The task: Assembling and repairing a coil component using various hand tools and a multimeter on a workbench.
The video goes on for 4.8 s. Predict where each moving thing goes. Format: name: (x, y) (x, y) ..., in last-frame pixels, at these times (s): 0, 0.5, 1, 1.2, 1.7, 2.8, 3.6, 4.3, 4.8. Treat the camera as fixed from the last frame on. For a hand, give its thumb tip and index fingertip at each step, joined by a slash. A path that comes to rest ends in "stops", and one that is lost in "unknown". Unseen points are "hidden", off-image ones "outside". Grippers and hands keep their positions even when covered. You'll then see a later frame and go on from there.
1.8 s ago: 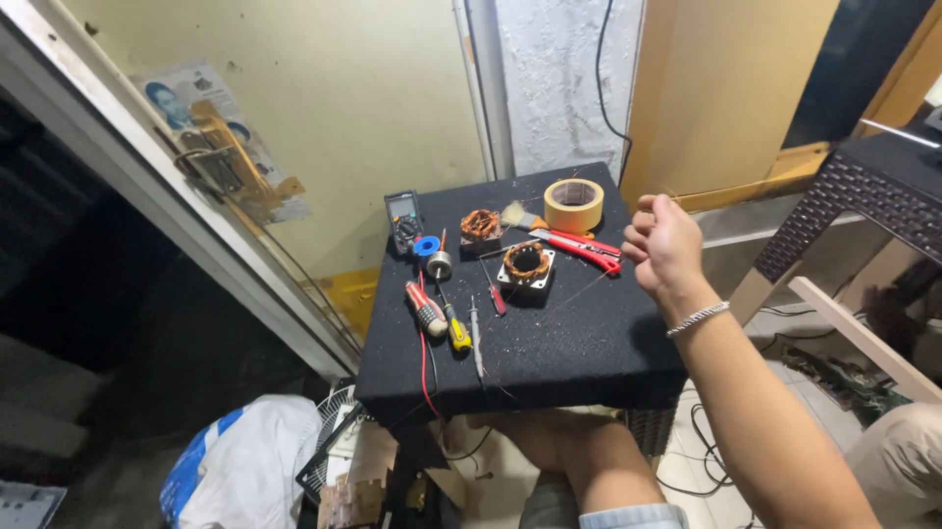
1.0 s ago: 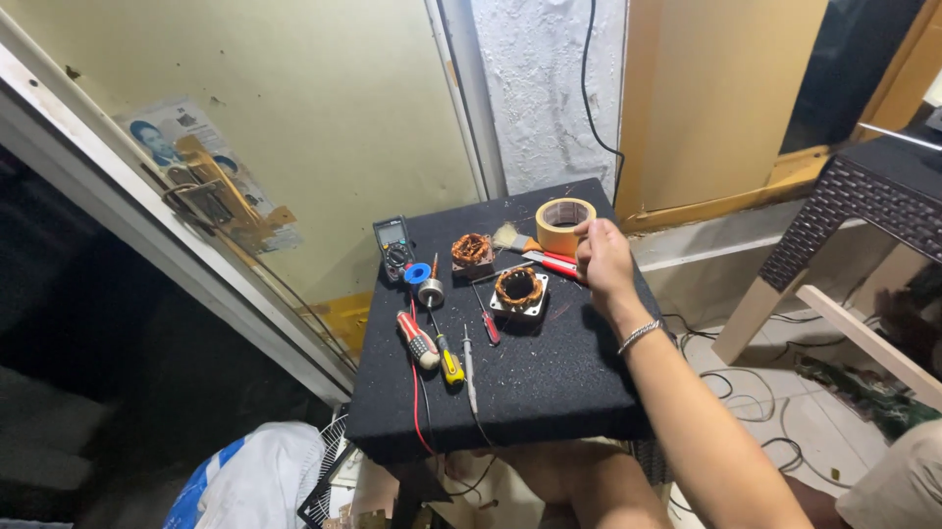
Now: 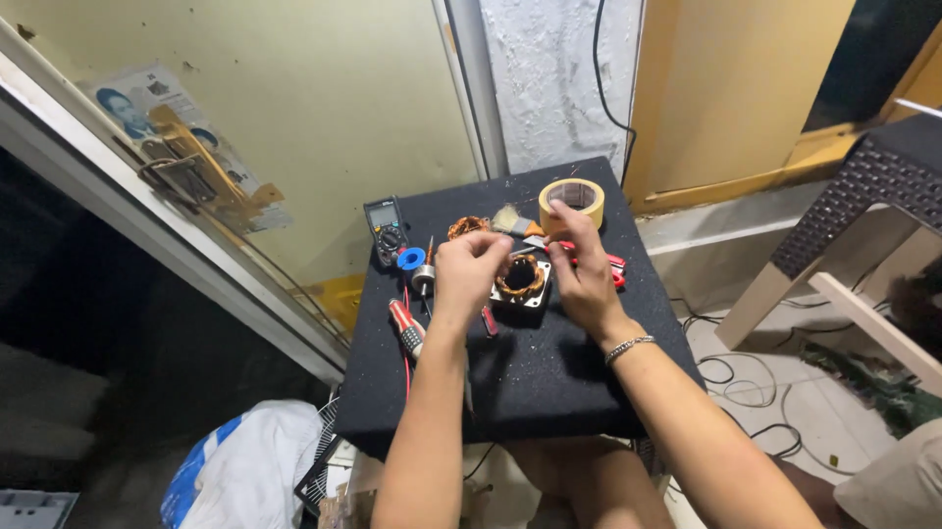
thin copper wire strand: (527, 245) (528, 257) (533, 259) (535, 261) (529, 257) (526, 262) (531, 266) stops
left hand: (509, 240)/(512, 239) (515, 256)/(519, 255) (508, 271)/(508, 270) (510, 272)/(510, 274) (504, 267)/(504, 272) (507, 273)/(504, 278) (514, 279)/(511, 281) stops
right hand: (552, 243)/(549, 206) (534, 257)/(537, 257) (558, 242)/(559, 243) (557, 244)/(558, 245) (549, 249)/(550, 245) (542, 257)/(547, 260) (547, 252)/(552, 256) (551, 253)/(558, 258) (551, 256)/(559, 262)

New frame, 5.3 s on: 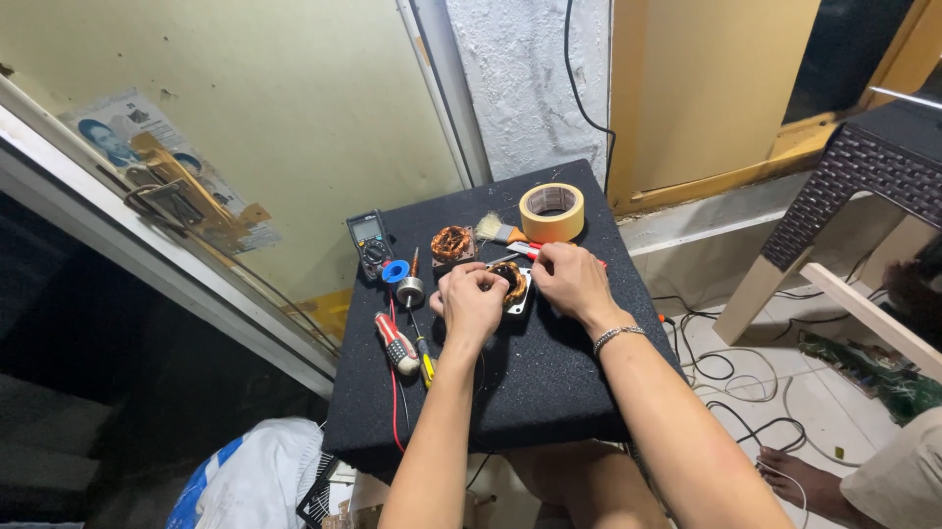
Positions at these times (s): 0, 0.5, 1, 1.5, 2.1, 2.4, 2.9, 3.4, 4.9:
thin copper wire strand: (521, 270) (522, 283) (519, 280) (509, 250) (516, 259) (522, 261) (516, 257) (508, 249) (517, 271)
left hand: (505, 284)/(503, 287) (511, 283)/(511, 286) (505, 284)/(501, 287) (487, 253)/(485, 246) (508, 268)/(503, 237) (524, 271)/(522, 258) (508, 255)/(511, 255) (496, 229)/(502, 236) (466, 296)/(465, 288)
right hand: (535, 266)/(542, 271) (531, 288)/(532, 297) (529, 282)/(534, 287) (541, 250)/(532, 255) (516, 263)/(514, 265) (527, 265)/(515, 266) (529, 266)/(515, 260) (518, 266)/(509, 253) (511, 261)/(510, 267)

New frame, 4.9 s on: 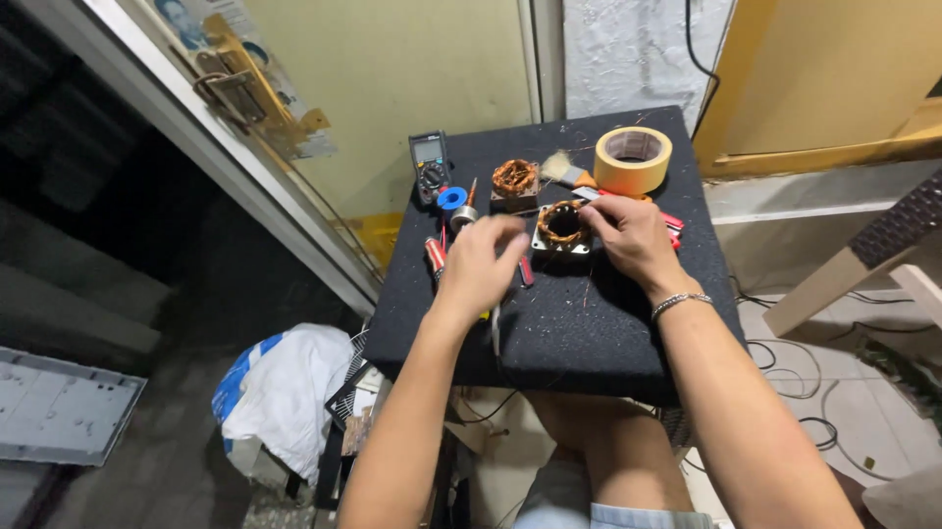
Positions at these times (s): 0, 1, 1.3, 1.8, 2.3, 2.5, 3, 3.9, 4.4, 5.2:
thin copper wire strand: (584, 220) (590, 218) (595, 213) (595, 207) (588, 211) (589, 207) (591, 198) (568, 184) (583, 214) (578, 190)
left hand: (528, 238)/(527, 230) (588, 228)/(580, 223) (594, 222)/(589, 222) (594, 215)/(590, 215) (586, 206)/(585, 208) (583, 200)/(583, 202) (562, 144)/(569, 155) (529, 81)/(555, 85) (584, 219)/(566, 221) (537, 135)/(515, 146)
right hand: (581, 209)/(578, 215) (590, 196)/(588, 215) (590, 194)/(583, 204) (590, 196)/(583, 203) (583, 236)/(582, 202) (595, 232)/(587, 210) (599, 219)/(596, 203) (577, 222)/(574, 218) (584, 225)/(581, 211) (587, 231)/(586, 205)

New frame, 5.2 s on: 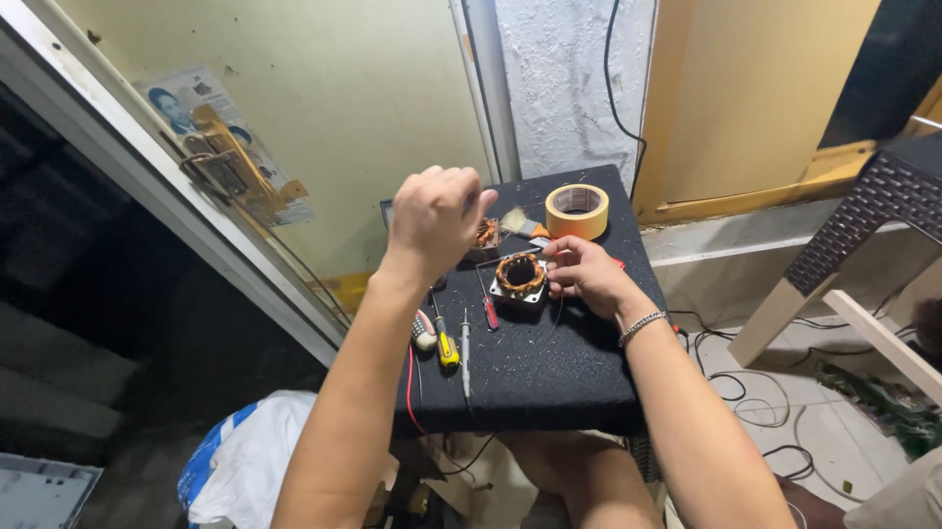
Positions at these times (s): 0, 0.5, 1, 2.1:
thin copper wire strand: (533, 240) (536, 241) (521, 220) (548, 239)
left hand: (489, 194)/(471, 204) (444, 204)/(424, 216) (421, 87)/(396, 106) (294, 189)/(280, 207)
right hand: (547, 276)/(544, 253) (571, 247)/(571, 218) (552, 264)/(569, 272) (580, 232)/(566, 230)

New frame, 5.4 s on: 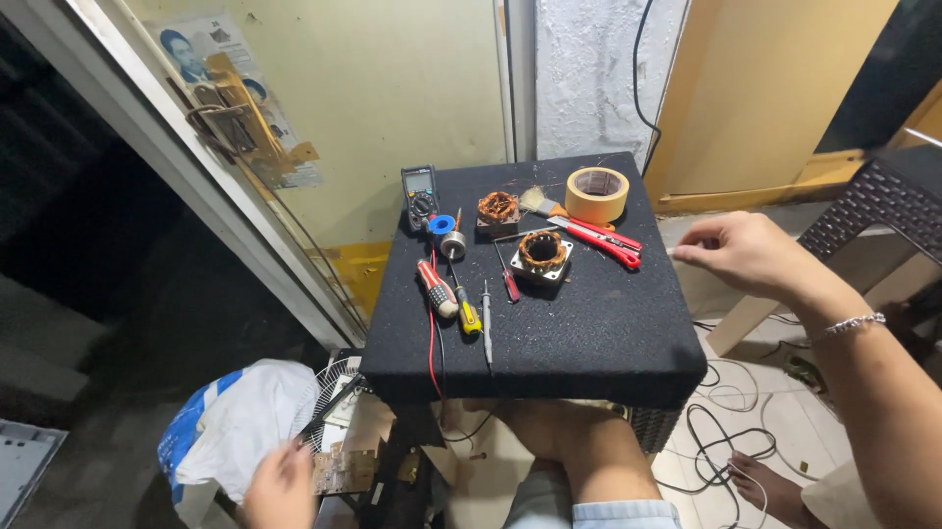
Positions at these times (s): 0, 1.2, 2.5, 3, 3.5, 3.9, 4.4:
thin copper wire strand: (626, 267) (615, 250) (592, 336) (574, 275) (598, 305) stops
left hand: (322, 431)/(324, 413) (549, 269)/(551, 248) (584, 327)/(587, 338) (508, 271)/(511, 270) (546, 248)/(545, 247) (551, 254)/(550, 257) (547, 252)/(549, 258)
right hand: (673, 250)/(680, 264) (675, 181)/(663, 208) (600, 337)/(595, 331) (591, 266)/(593, 266) stops

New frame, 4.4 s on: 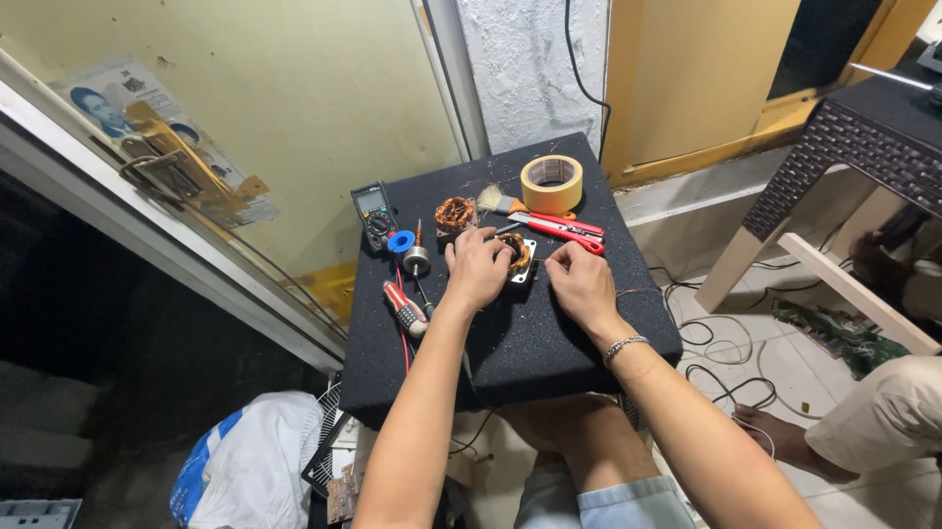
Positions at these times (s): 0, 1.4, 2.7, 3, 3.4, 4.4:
thin copper wire strand: (567, 294) (563, 293) (559, 290) (559, 291) (560, 291) (533, 263)
right hand: (549, 262)/(552, 263) (547, 259)/(550, 259) (537, 266)/(540, 271) (538, 268)/(542, 274) (538, 266)/(541, 272) (531, 259)/(531, 262)

